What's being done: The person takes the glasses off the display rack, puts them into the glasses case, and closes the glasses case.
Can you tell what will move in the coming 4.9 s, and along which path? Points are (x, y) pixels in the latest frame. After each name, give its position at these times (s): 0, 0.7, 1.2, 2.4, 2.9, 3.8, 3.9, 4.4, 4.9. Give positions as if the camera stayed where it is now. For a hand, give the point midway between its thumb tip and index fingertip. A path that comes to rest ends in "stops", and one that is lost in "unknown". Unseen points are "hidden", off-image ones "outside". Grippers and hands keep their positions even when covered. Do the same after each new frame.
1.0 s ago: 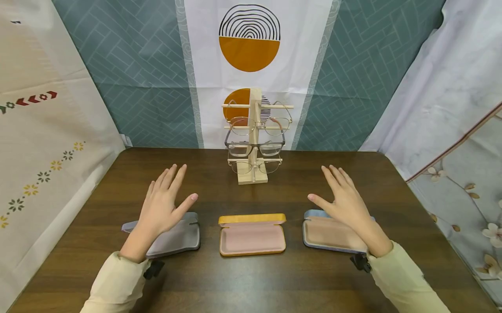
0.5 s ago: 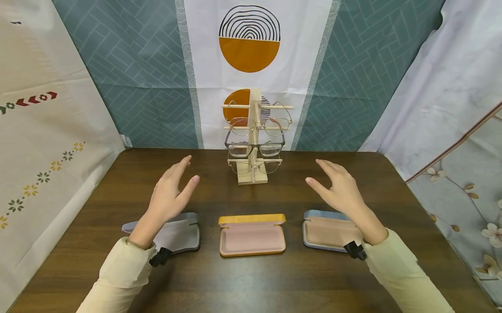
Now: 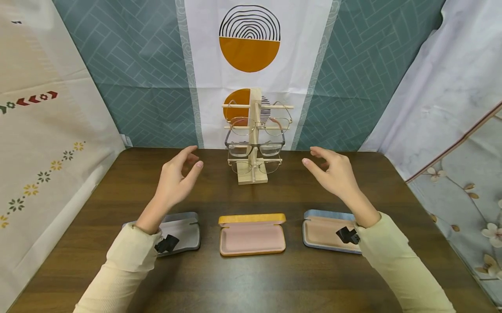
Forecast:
gold wire-frame glasses: (257, 122) (257, 122) (257, 122) (258, 122) (258, 122) (258, 122) (258, 123) (259, 127) (259, 132)
left hand: (197, 155) (203, 138) (209, 126) (225, 112) (226, 112) (224, 111) (223, 111) (222, 114) (219, 119)
right hand: (305, 154) (301, 137) (297, 127) (287, 112) (287, 113) (289, 113) (289, 113) (291, 116) (293, 121)

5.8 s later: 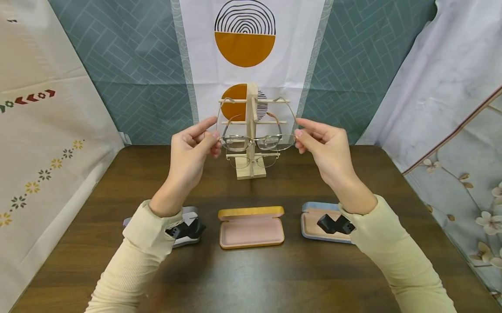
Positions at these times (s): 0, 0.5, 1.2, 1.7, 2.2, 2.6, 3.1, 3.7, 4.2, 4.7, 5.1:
gold wire-frame glasses: (256, 138) (258, 150) (258, 161) (260, 171) (260, 178) (259, 183) (257, 191) (254, 201) (253, 204) stops
left hand: (215, 125) (215, 134) (215, 146) (216, 154) (216, 162) (216, 168) (215, 176) (215, 187) (215, 191) (217, 192) (220, 193)
right hand: (294, 125) (295, 135) (297, 147) (298, 157) (296, 165) (294, 170) (292, 179) (288, 189) stops

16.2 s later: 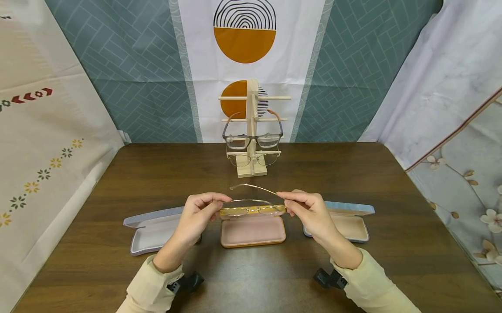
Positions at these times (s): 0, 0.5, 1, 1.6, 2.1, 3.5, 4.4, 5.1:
gold wire-frame glasses: (253, 210) (252, 209) (252, 209) (252, 209) (252, 209) (243, 213) (232, 217) (222, 217)
left hand: (224, 203) (223, 203) (223, 202) (224, 202) (223, 203) (210, 217) (200, 221) (191, 221)
right hand: (278, 199) (278, 199) (277, 200) (278, 200) (278, 200) (270, 206) (258, 214) (248, 214)

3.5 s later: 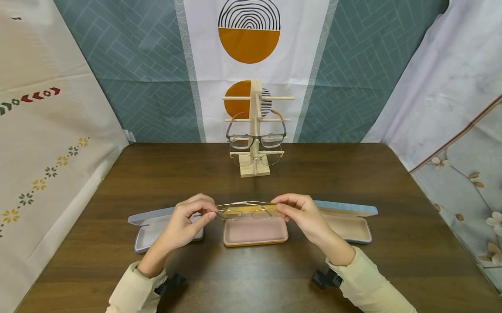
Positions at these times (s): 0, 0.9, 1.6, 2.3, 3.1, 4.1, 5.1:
gold wire-frame glasses: (246, 212) (235, 216) (225, 216) (215, 219) (198, 219) (178, 220) (164, 226)
left hand: (214, 215) (203, 219) (195, 220) (183, 222) (165, 224) (143, 226) (132, 233)
right hand: (272, 206) (261, 213) (250, 213) (239, 216) (223, 215) (200, 213) (187, 220)

